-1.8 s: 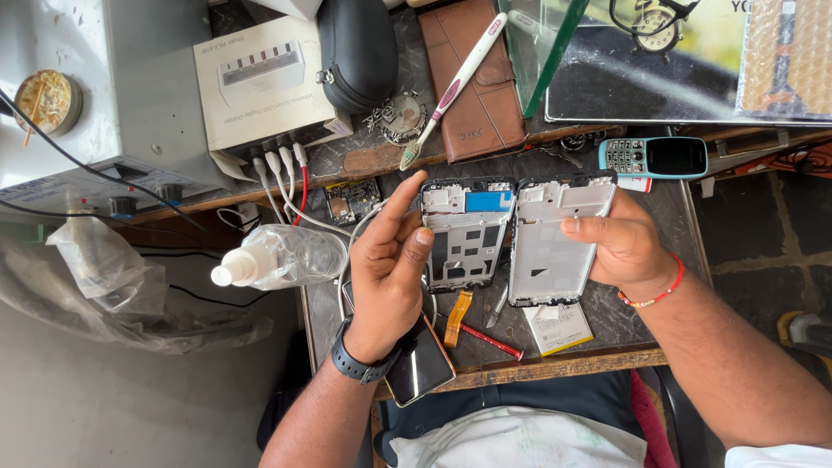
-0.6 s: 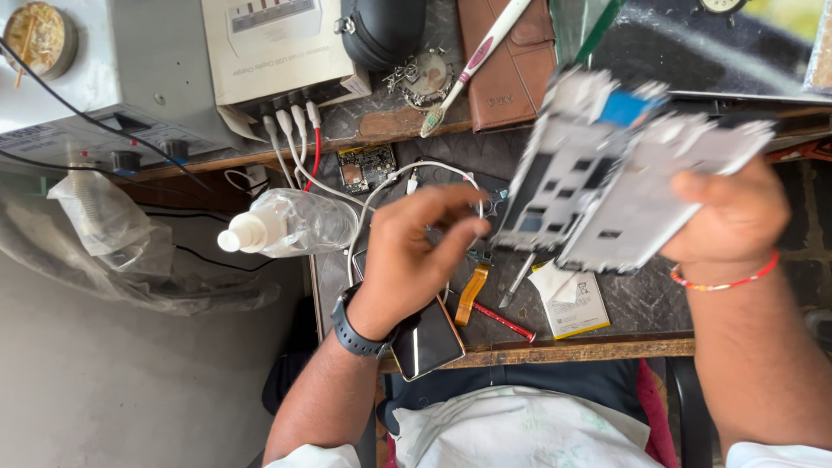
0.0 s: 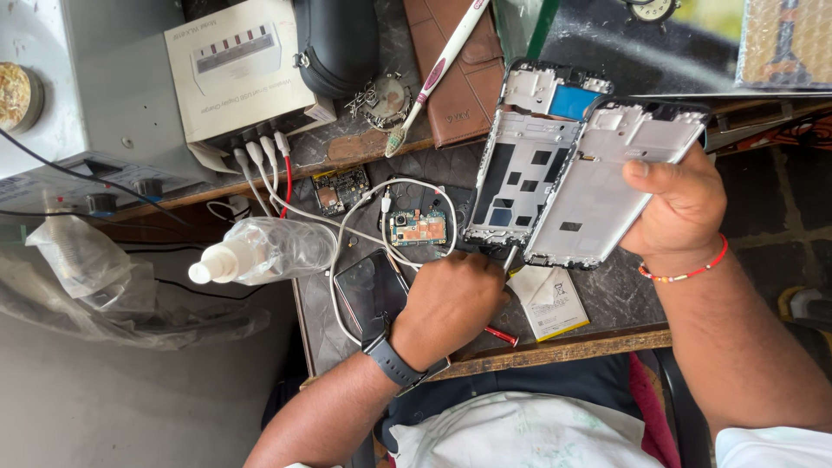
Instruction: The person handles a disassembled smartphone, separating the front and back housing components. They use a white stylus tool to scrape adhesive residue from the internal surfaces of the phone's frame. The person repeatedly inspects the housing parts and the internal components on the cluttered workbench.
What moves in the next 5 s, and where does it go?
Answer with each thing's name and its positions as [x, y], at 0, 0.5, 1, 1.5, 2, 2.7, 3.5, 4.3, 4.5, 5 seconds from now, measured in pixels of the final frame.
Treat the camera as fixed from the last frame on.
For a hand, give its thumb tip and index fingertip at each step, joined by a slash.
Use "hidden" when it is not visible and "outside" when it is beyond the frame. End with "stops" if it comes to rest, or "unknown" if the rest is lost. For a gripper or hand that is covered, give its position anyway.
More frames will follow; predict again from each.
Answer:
plain silver phone frame: [608, 183] [624, 177] [630, 175] [573, 209] [564, 214] [565, 215] [555, 216] [540, 228] [539, 213] [544, 223]
phone frame with blue patch and black pads: [530, 165] [545, 141] [557, 142] [507, 184] [502, 190] [503, 172] [498, 167] [489, 175] [499, 168] [498, 180]
white-silver stylus scraping tool: [508, 263] [509, 291] [473, 307] [461, 307] [463, 292] [450, 286] [442, 284] [443, 275] [426, 282] [434, 257]
left hand: [499, 295]/[486, 287] [484, 316]/[477, 314] [474, 324]/[476, 313] [492, 303]/[483, 278] [493, 287]/[481, 263] [483, 280]/[467, 255] [476, 271]/[459, 251] [478, 262]/[458, 232] [463, 267]/[450, 233] [488, 276]/[463, 240]
right hand: [640, 167]/[608, 130] [659, 152]/[624, 105] [690, 131]/[616, 94] [617, 158]/[555, 137] [610, 168]/[559, 147] [614, 197]/[564, 147] [592, 223]/[556, 162] [573, 228]/[537, 176] [588, 204]/[542, 158] [594, 199]/[546, 160]

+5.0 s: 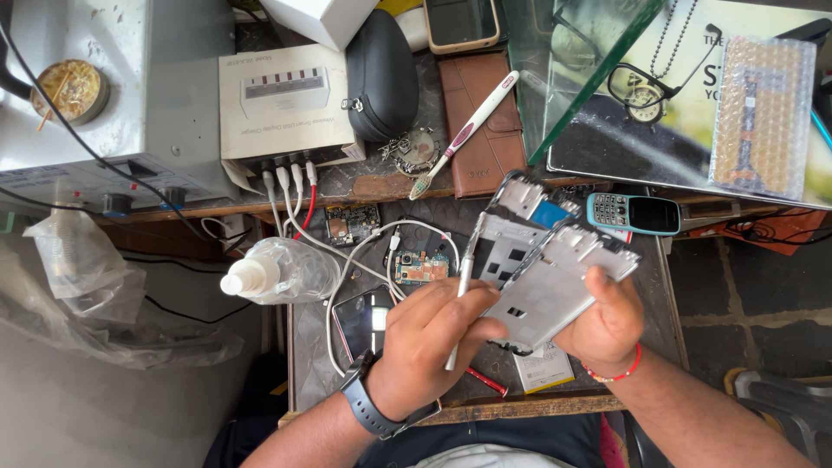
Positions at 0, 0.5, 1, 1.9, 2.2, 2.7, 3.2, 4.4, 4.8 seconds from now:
plain silver phone frame: [553, 287] [528, 304] [517, 311] [588, 269] [659, 239] [638, 249] [635, 260] [555, 295] [551, 295]
phone frame with blue patch and black pads: [515, 244] [478, 262] [468, 268] [534, 238] [608, 202] [582, 220] [581, 230] [505, 290] [495, 288]
white-silver stylus scraping tool: [460, 306] [443, 301] [442, 300] [420, 296] [441, 280] [439, 269] [384, 377] [443, 272] [436, 262]
left hand: [504, 330]/[488, 294] [477, 300]/[473, 295] [478, 300]/[471, 295] [456, 290]/[457, 290] [436, 289]/[453, 276] [441, 300]/[450, 286] [408, 388]/[400, 388] [480, 276]/[476, 250] [461, 256]/[471, 246]
right hand: [600, 272]/[558, 233] [555, 295]/[520, 267] [539, 301]/[502, 268] [629, 251]/[592, 217] [714, 230]/[686, 194] [685, 236]/[663, 192] [682, 247]/[663, 204] [580, 257]/[552, 240] [575, 269]/[545, 248]

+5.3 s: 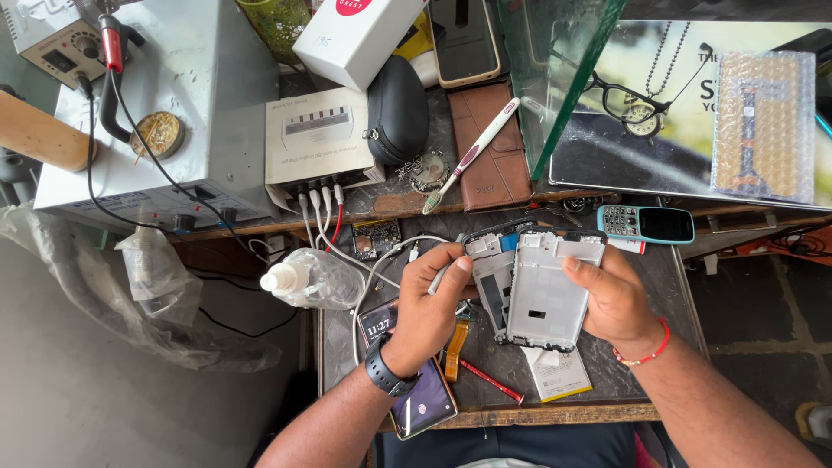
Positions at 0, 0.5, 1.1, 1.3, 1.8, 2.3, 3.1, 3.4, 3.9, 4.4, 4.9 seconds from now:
plain silver phone frame: [551, 291] [554, 291] [559, 294] [594, 278] [607, 272] [642, 248] [667, 245] [661, 248] [656, 250] [641, 250] [636, 252]
phone frame with blue patch and black pads: [494, 282] [495, 280] [500, 284] [494, 270] [497, 270] [569, 386] stops
white-silver stylus scraping tool: [442, 272] [443, 251] [440, 255] [418, 251] [428, 247] [539, 327] [503, 312] [501, 309] [499, 311] [500, 308] [496, 298]
left hand: [468, 262]/[478, 267] [477, 263]/[466, 219] [477, 268]/[470, 225] [456, 256]/[447, 215] [469, 256]/[460, 215] [563, 354]/[554, 319] [522, 317]/[520, 302] [521, 316]/[519, 303] [522, 320]/[518, 310] [521, 319]/[520, 312] [507, 300]/[512, 299]
right hand: [577, 262]/[554, 243] [577, 260]/[554, 241] [586, 256]/[554, 238] [622, 248]/[570, 222] [641, 244]/[585, 214] [693, 221]/[636, 173] [755, 226]/[679, 167] [759, 231]/[672, 172] [754, 220]/[664, 176] [732, 207]/[647, 176] [724, 208]/[642, 176]

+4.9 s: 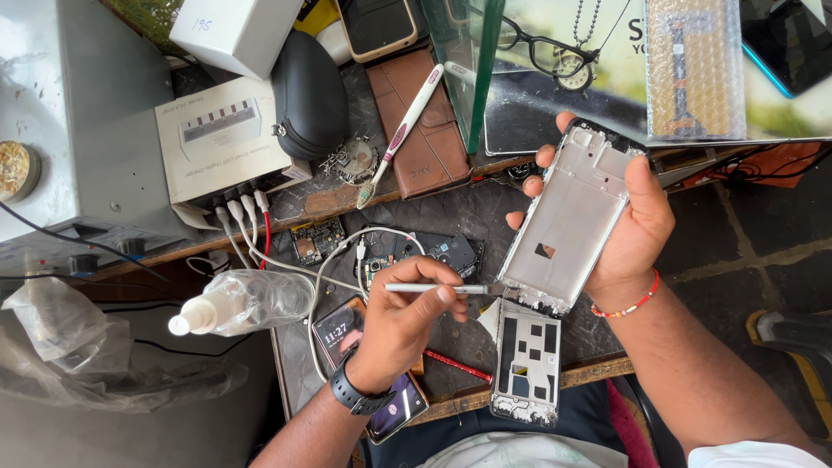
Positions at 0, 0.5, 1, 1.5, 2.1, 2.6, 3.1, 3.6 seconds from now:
plain silver phone frame: [571, 217] [568, 217] [516, 293] [510, 290] [512, 286] [544, 234] [535, 239] [532, 251]
white-silver stylus scraping tool: [438, 289] [394, 300] [360, 274] [348, 293] [424, 284] [461, 319] [435, 300] [439, 300]
left hand: [449, 289]/[456, 285] [394, 286]/[422, 295] [327, 263]/[366, 259] [344, 274]/[374, 278] [431, 289]/[436, 266] [445, 326]/[448, 318] [463, 296]/[464, 279] [475, 300]/[474, 294]
right hand: [650, 158]/[567, 132] [651, 164]/[569, 131] [531, 244]/[455, 260] [514, 251]/[457, 264] [502, 250]/[460, 267] [577, 177]/[501, 180] [615, 167]/[501, 177] [639, 191]/[498, 181]

